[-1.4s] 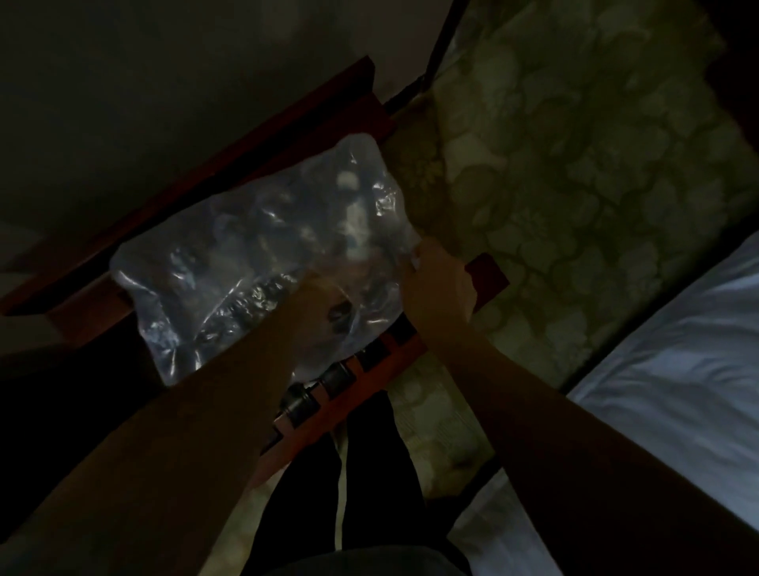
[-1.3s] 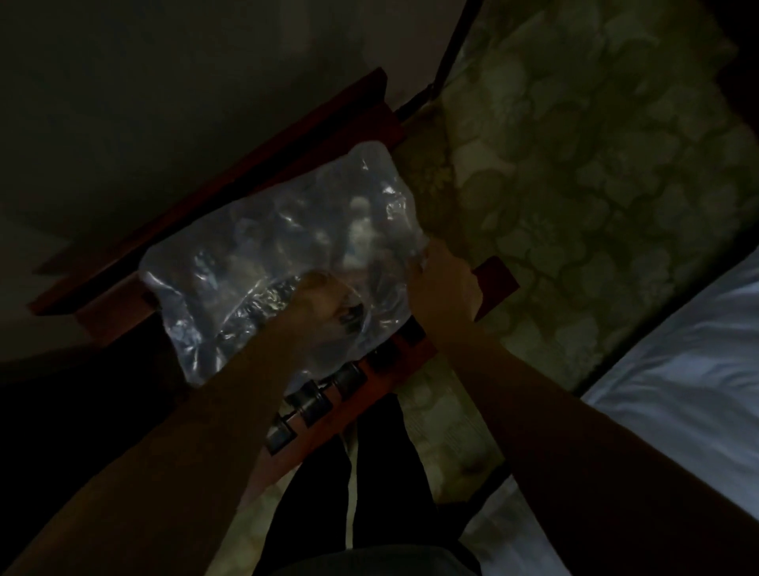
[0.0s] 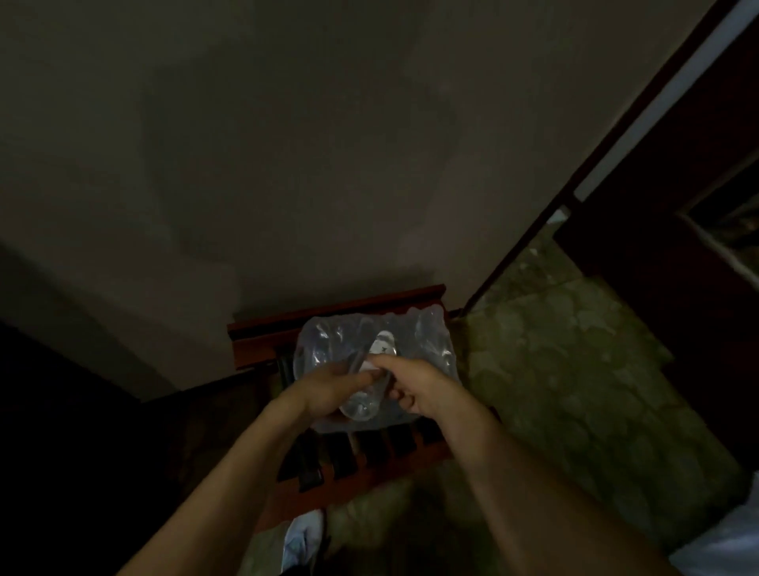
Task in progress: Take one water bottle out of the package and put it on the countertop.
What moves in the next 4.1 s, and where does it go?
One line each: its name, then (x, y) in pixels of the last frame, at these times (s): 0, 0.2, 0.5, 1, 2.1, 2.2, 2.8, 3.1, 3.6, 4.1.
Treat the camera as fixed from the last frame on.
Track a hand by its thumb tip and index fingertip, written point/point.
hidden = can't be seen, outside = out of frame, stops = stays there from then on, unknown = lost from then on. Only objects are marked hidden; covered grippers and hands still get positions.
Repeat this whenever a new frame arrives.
clear water bottle with white cap and label: (372, 375) (347, 341) (265, 297) outside hidden hidden hidden hidden hidden hidden
left hand: (380, 367)/(373, 375) (357, 360)/(338, 361) (281, 347)/(247, 345) outside unknown
right hand: (366, 356)/(370, 370) (338, 336)/(348, 351) (241, 322)/(273, 299) outside unknown

